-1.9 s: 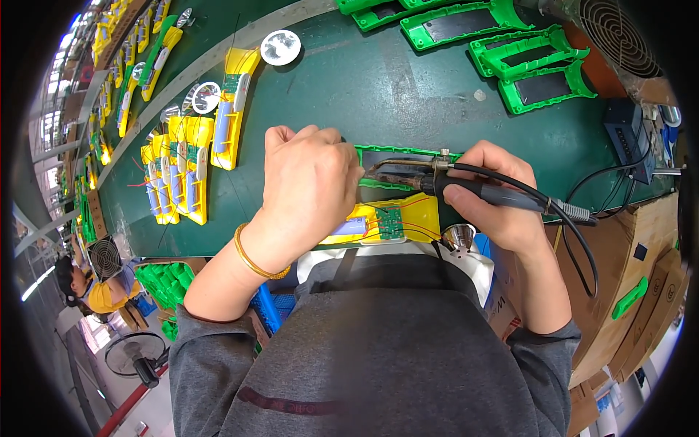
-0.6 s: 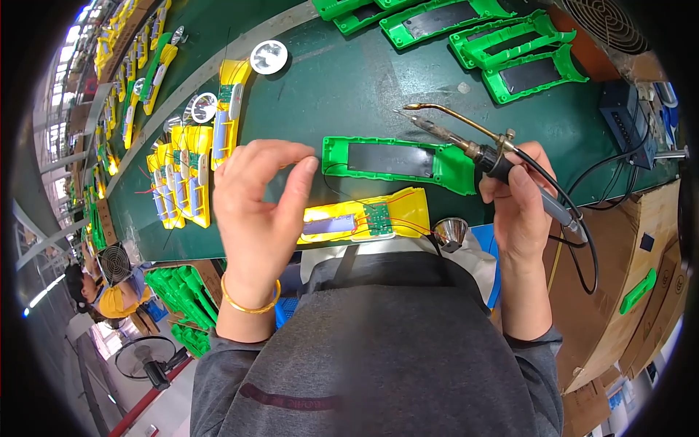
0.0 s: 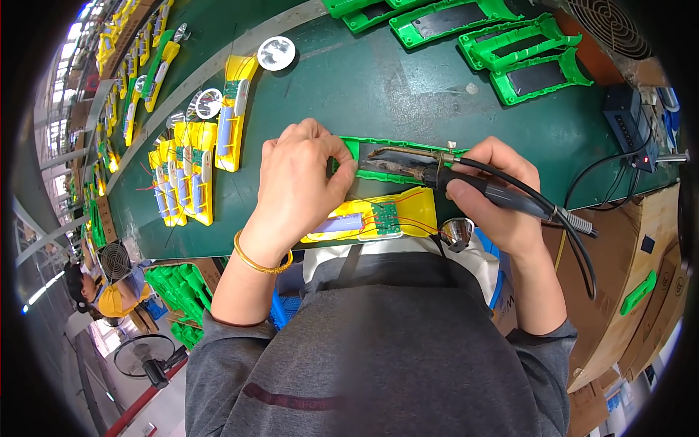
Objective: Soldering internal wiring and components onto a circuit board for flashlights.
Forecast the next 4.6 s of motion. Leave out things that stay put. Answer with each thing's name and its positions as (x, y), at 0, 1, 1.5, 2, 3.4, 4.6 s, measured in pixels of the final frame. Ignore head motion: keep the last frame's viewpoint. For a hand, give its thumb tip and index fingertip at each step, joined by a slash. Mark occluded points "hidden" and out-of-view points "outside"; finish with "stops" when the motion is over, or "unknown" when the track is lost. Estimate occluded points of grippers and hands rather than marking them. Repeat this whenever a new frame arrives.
soldering iron: (464, 184) (489, 152) (489, 138) (504, 139) (521, 173) (523, 174)
green flashlight shell with solar panel: (399, 163) (407, 147) (404, 160) (411, 157) stops
left hand: (344, 166)/(339, 165) (395, 218)/(403, 209) (427, 199)/(438, 190) (420, 173)/(424, 163) (413, 168)/(411, 169) (413, 169)/(411, 169)
right hand: (448, 186)/(463, 176) (504, 157)/(503, 152) (508, 146)/(501, 139) (522, 145)/(510, 139) (519, 178)/(527, 168) (522, 180)/(533, 170)

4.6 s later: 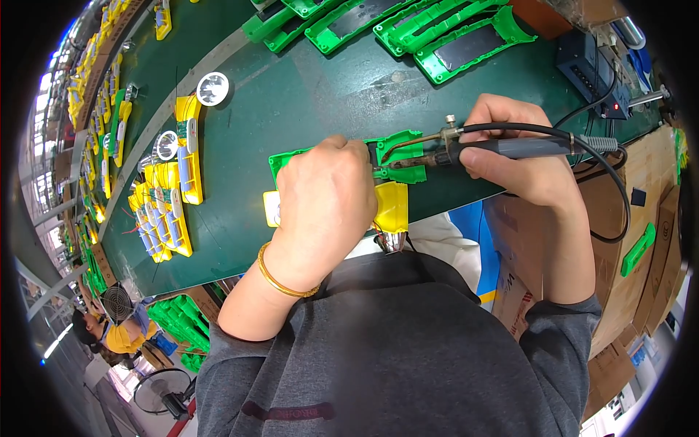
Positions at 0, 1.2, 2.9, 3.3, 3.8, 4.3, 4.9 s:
soldering iron: (464, 153) (481, 140) (508, 123) (516, 99) (545, 105) (559, 114) (408, 175)
green flashlight shell with solar panel: (349, 162) (349, 162) (365, 203) (144, 63) (140, 74) stops
yellow flashlight body with circuit board: (366, 208) (366, 208) (365, 236) (150, 82) (143, 92) stops
yellow flashlight body with circuit board: hidden hidden (138, 33) (138, 33) (148, 21) outside (308, 190)
left hand: (352, 172)/(349, 172) (265, 175)/(267, 166) (334, 253)/(326, 214) (149, 108)/(126, 89) (157, 19)/(141, 29) (155, 5)/(140, 7) (222, 207)/(218, 177)
right hand: (464, 160)/(475, 146) (512, 134)/(496, 129) (526, 123)/(518, 120) (541, 106)/(534, 105) (566, 111)/(556, 100) (579, 133)/(566, 103) (446, 191)/(435, 165)

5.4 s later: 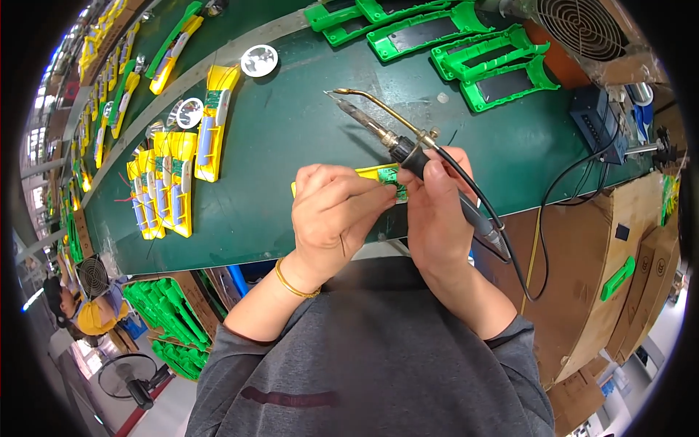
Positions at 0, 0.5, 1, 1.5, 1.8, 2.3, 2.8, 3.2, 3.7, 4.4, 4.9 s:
soldering iron: (413, 158) (470, 182) (470, 238) (460, 235) (460, 235) (469, 193) (423, 146) (500, 178) (479, 221) (481, 220) (542, 196)
yellow flashlight body with circuit board: (371, 182) (384, 183) (381, 184) (380, 183) (379, 184) (382, 185) (378, 187) (385, 182) (385, 181) (387, 182) (394, 179)
left hand: (383, 208)/(387, 192) (372, 198)/(376, 188) (370, 198)/(371, 192) (369, 198)/(372, 191) (369, 200)/(372, 193) (369, 194)/(371, 188) (371, 214)/(371, 198) (378, 193)/(380, 190) (379, 191)/(379, 189) (378, 192)/(379, 190) (383, 191)/(383, 184)
right hand: (429, 165)/(429, 154) (486, 198)/(488, 182) (470, 248)/(486, 238) (465, 246)/(477, 237) (465, 246)/(480, 237) (480, 202)/(476, 191) (442, 150)/(430, 145) (508, 189)/(511, 176) (486, 231)/(495, 218) (483, 230)/(494, 216) (562, 206)/(546, 193)

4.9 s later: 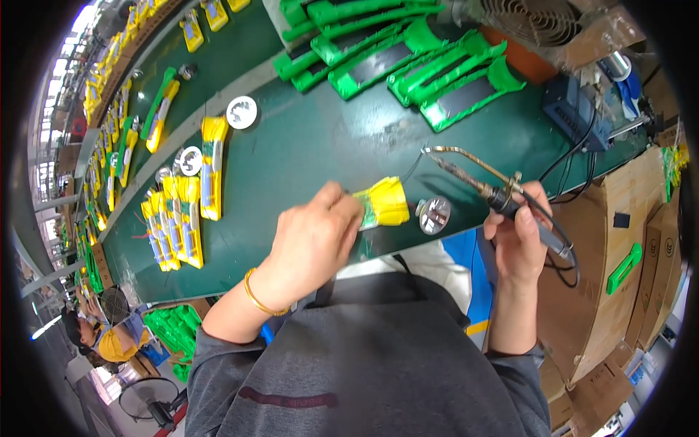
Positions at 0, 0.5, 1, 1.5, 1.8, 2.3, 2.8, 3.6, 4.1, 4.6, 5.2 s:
soldering iron: (505, 202) (538, 194) (520, 175) (492, 157) (491, 158) (495, 165) (422, 143) (402, 190) (403, 195) (394, 199) (407, 191)
yellow flashlight body with circuit board: (358, 209) (335, 226) stops
green flashlight shell with solar panel: (382, 60) (382, 51) (332, 173) (339, 190) stops
left hand: (352, 220)/(351, 213) (337, 91)/(336, 82) (394, 191)/(387, 180) (376, 190)/(374, 175) (373, 216)/(379, 207) (387, 201)/(396, 174) (320, 214)/(317, 209) (308, 204)/(308, 210) (310, 201)/(307, 210) (312, 203)/(306, 205) (312, 203)/(306, 205)
right hand: (525, 210)/(511, 197) (564, 203)/(545, 191) (548, 189)/(528, 160) (520, 161)/(496, 142) (522, 165)/(499, 145) (523, 169)/(505, 164) (440, 137)/(432, 141) (405, 194)/(414, 183) (402, 201)/(407, 187) (389, 206)/(398, 192) (403, 199)/(409, 189)

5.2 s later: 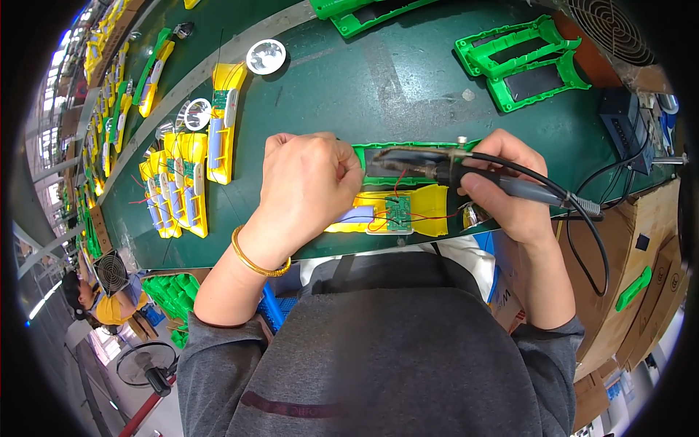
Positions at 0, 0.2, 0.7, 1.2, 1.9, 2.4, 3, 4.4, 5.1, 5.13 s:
soldering iron: (467, 175) (476, 161) (484, 174) (467, 162) (541, 175) (539, 168) (538, 166) (540, 166) (516, 208) (512, 207)
green flashlight shell with solar panel: (402, 163) (402, 163) (384, 185) (387, 179) stops
left hand: (348, 171)/(339, 172) (338, 174)/(330, 175) (322, 188)/(318, 186) (391, 215)/(398, 210) (397, 194)/(394, 189) (398, 185)/(390, 180) (398, 188)/(389, 178) (384, 205)/(384, 198) (394, 190)/(387, 196) (394, 189)/(386, 196)
right hand: (461, 184)/(470, 173) (493, 166)/(490, 158) (506, 183)/(497, 171) (491, 164)/(476, 159) (565, 187)/(551, 171) (564, 178)/(548, 167) (562, 176)/(546, 164) (565, 178)/(550, 167) (523, 215)/(529, 199) (519, 215)/(527, 199)

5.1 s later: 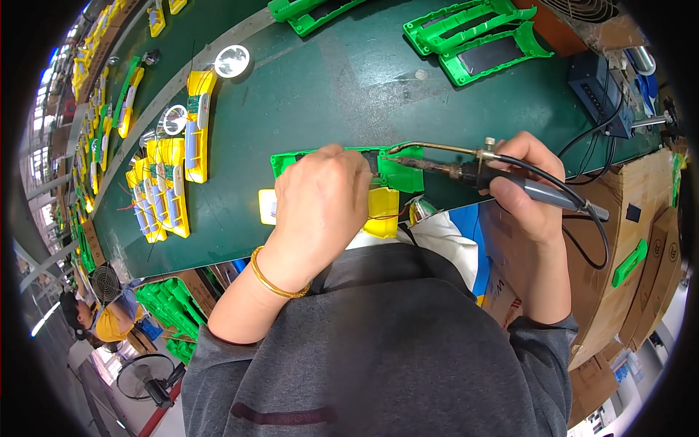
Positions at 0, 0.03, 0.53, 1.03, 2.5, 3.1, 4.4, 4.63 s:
soldering iron: (486, 177) (482, 177) (468, 171) (470, 173) (485, 145) (505, 150) (521, 121) (519, 114)
yellow flashlight body with circuit board: (355, 213) (355, 213) (355, 213) (355, 213) (355, 213) (355, 213) (180, 46) (173, 46)
green flashlight shell with solar panel: (349, 167) (349, 167) (349, 167) (349, 167) (349, 167) (349, 167) (171, 17) (168, 30)
right hand: (494, 183)/(500, 167) (490, 184)/(497, 168) (469, 177)/(480, 164) (472, 182)/(483, 168) (505, 148)/(495, 144) (526, 153)/(513, 146) (541, 125)/(537, 132) (536, 116)/(532, 123)

